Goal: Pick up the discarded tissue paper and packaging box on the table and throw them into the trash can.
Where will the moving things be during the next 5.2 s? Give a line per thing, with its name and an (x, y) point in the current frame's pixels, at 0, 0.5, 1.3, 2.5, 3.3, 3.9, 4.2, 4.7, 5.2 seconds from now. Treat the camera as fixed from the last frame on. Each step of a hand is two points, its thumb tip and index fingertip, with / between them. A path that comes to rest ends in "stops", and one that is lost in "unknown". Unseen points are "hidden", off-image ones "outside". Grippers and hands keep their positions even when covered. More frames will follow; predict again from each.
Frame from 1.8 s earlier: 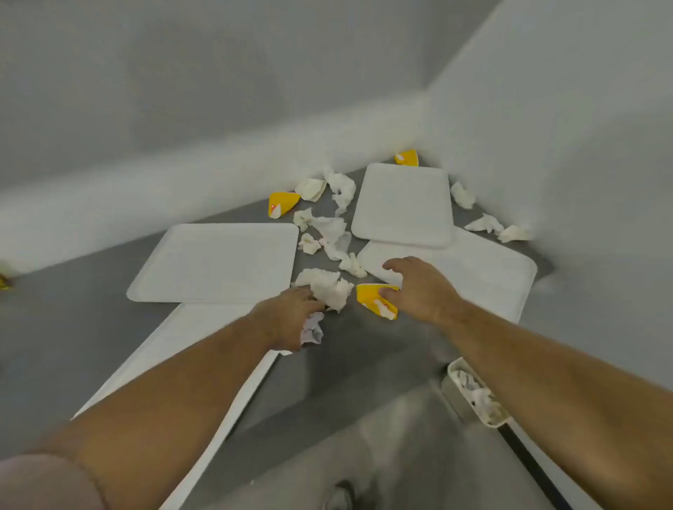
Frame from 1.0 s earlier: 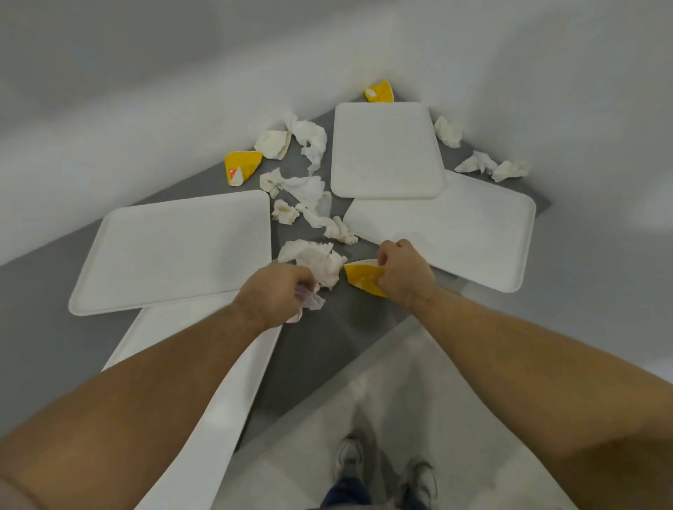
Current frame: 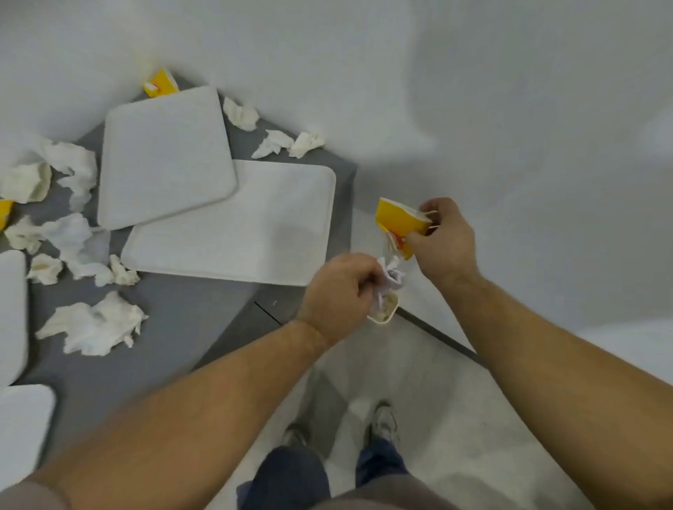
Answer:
crushed yellow paper cup: (400, 224) (390, 289) (378, 309) stops
crumpled pale lavender paper: (388, 278) (358, 290) stops
large crumpled white tissue: (95, 324) (95, 324) (95, 324) (95, 324) (100, 313) (61, 297) (41, 250) (222, 178) (400, 243)
thin crumpled white tissue bunch: (82, 247) (82, 247) (82, 247) (82, 247) (62, 240) (64, 218) (96, 206) (308, 173) (422, 251)
left hand: (369, 283)/(377, 286) (351, 289)/(353, 285) (349, 287)/(351, 291) (106, 310)/(94, 294) (83, 328)/(79, 308) (39, 300)/(57, 304) (10, 242)/(44, 266) (210, 174)/(222, 168) (402, 238)/(403, 251)
right hand: (414, 235)/(420, 209) (398, 286)/(400, 275) (393, 286)/(387, 284) (170, 233)/(168, 226) (100, 274)/(61, 251) (65, 214)/(55, 210) (58, 155)/(93, 180) (314, 170)/(304, 151) (428, 249)/(423, 241)

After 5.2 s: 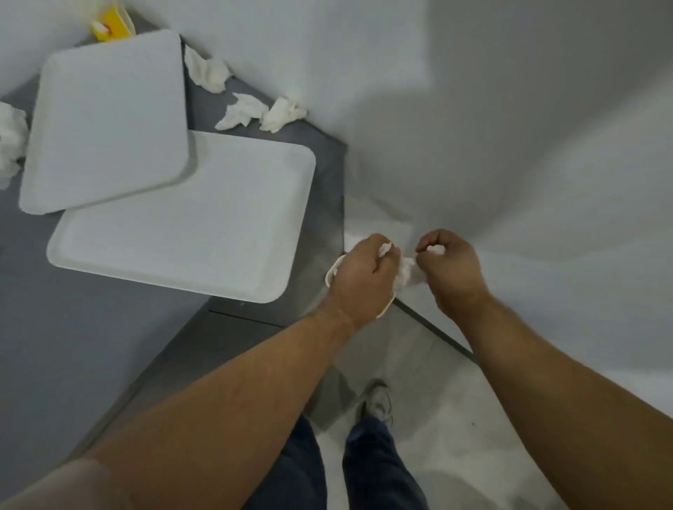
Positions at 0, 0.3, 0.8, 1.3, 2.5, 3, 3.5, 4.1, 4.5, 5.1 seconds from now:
large crumpled white tissue: (387, 256) (360, 279) (350, 269) (352, 277) hidden hidden hidden hidden hidden hidden
thin crumpled white tissue bunch: (415, 265) (388, 288) (370, 282) (362, 291) hidden hidden hidden hidden hidden hidden
small white tissue wads: outside outside outside outside outside outside outside outside outside (283, 189)
long twisted white tissue: (10, 139) (10, 139) (10, 139) (10, 139) (10, 139) (10, 139) outside outside outside (350, 138)
left hand: (390, 250)/(390, 267) (359, 288)/(362, 283) (353, 274)/(345, 266) (340, 284)/(342, 283) outside outside outside outside outside (264, 181)/(247, 179)
right hand: (424, 263)/(417, 253) (393, 288)/(394, 284) (368, 288)/(373, 279) (378, 283)/(374, 283) outside outside outside outside outside (306, 110)/(339, 152)

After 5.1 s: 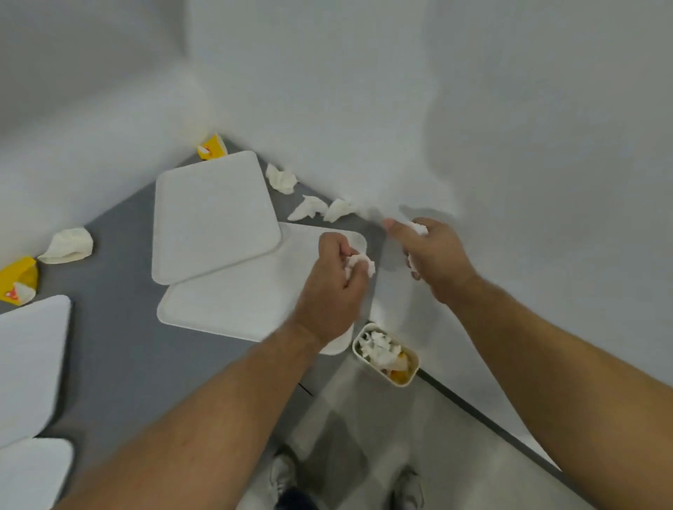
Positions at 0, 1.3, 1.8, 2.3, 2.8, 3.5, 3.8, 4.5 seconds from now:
small white tissue wads: (360, 265) (376, 341) stops
long twisted white tissue: (414, 233) (393, 358) stops
crushed yellow paper cup: (18, 281) (18, 281) (18, 281) (18, 281) (18, 281) (19, 280) (22, 280) outside
crushed white paper cup: (67, 246) (67, 246) (67, 246) (67, 246) (67, 246) (64, 245) (86, 257) (111, 260)
left hand: (360, 260)/(351, 259) (379, 361)/(381, 354) (377, 364)/(384, 356) (295, 369)/(301, 362) outside (15, 288)/outside (22, 287)/outside (3, 268)/outside
right hand: (388, 217)/(406, 242) (409, 358)/(406, 354) (426, 326)/(421, 326) (310, 256)/(306, 256) (71, 271)/(71, 273) (60, 248)/(79, 221) (100, 245)/(99, 232) (115, 243)/(105, 239)

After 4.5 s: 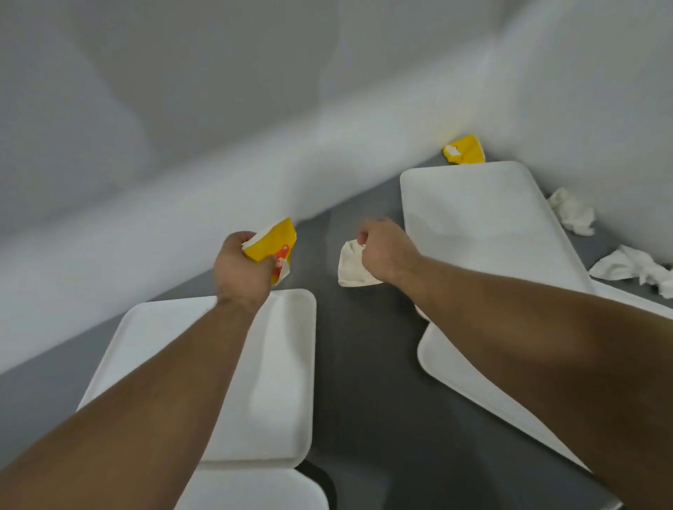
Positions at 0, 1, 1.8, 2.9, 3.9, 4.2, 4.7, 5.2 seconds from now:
crushed yellow paper cup: (272, 247) outside (592, 463) (590, 443) stops
crushed white paper cup: (356, 265) outside outside (624, 484) stops
crumpled white tissue: (572, 210) (572, 210) (572, 210) (572, 210) (572, 210) (590, 219) (595, 235) outside
pair of crumpled white tissues: (636, 269) (636, 269) (636, 269) (636, 269) (636, 269) (625, 266) (662, 275) outside
left hand: (277, 253)/(260, 240) outside (591, 467)/(576, 463) outside (659, 251)/(655, 216) (605, 228)/(611, 204) (593, 232)/(594, 235) outside
right hand: (371, 249)/(361, 241) outside outside outside outside (635, 272)/(639, 238) outside/(661, 271) outside

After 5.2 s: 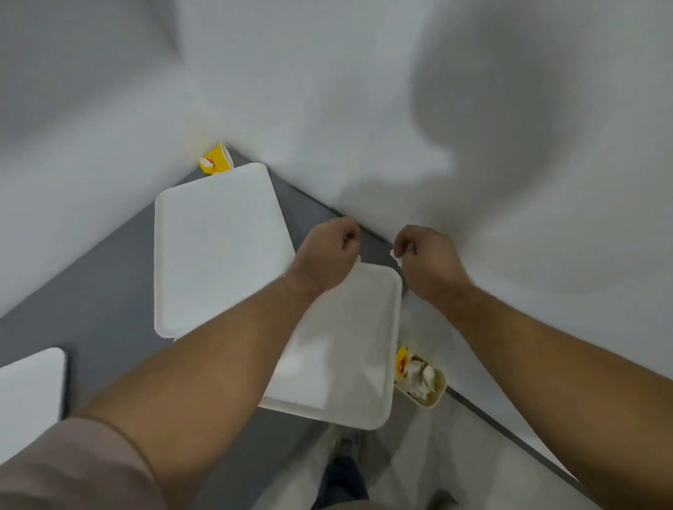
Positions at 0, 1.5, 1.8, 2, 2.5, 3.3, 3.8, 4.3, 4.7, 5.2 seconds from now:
crumpled white tissue: (356, 256) (403, 377) (407, 382) (407, 382) hidden hidden hidden hidden hidden hidden
pair of crumpled white tissues: (396, 256) (423, 384) (427, 388) (447, 405) stops
crushed yellow paper cup: (216, 160) (216, 160) (216, 160) (216, 160) (216, 160) (216, 160) (217, 153) (221, 152) (233, 152) (220, 142)
left hand: (349, 242)/(352, 247) (396, 374)/(398, 370) (398, 384)/(399, 372) (401, 384)/(402, 379) (482, 420)/(487, 409) (193, 211)/(187, 203) (220, 152)/(202, 161) (211, 155)/(207, 158) (225, 158)/(220, 159) (217, 151)/(211, 150)
right hand: (414, 256)/(397, 257) (420, 386)/(418, 381) (426, 391)/(421, 381) (442, 390)/(434, 381) (514, 374)/(499, 365) (305, 228)/(301, 225) (305, 222)/(301, 217) (315, 222)/(310, 217) (318, 223)/(312, 217) (312, 212)/(307, 209)

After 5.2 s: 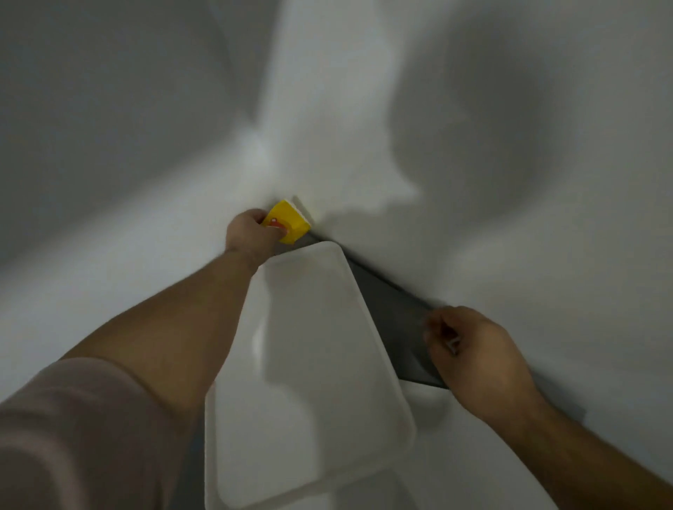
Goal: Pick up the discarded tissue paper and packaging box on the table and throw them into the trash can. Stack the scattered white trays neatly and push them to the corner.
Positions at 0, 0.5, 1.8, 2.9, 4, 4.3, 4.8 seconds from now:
crushed yellow paper cup: (287, 222) (466, 304) outside outside outside hidden hidden
left hand: (283, 232)/(276, 230) (449, 316)/(452, 307) outside outside outside outside outside
right hand: (430, 335)/(424, 332) (490, 327)/(496, 304) outside/(515, 507) outside outside outside outside

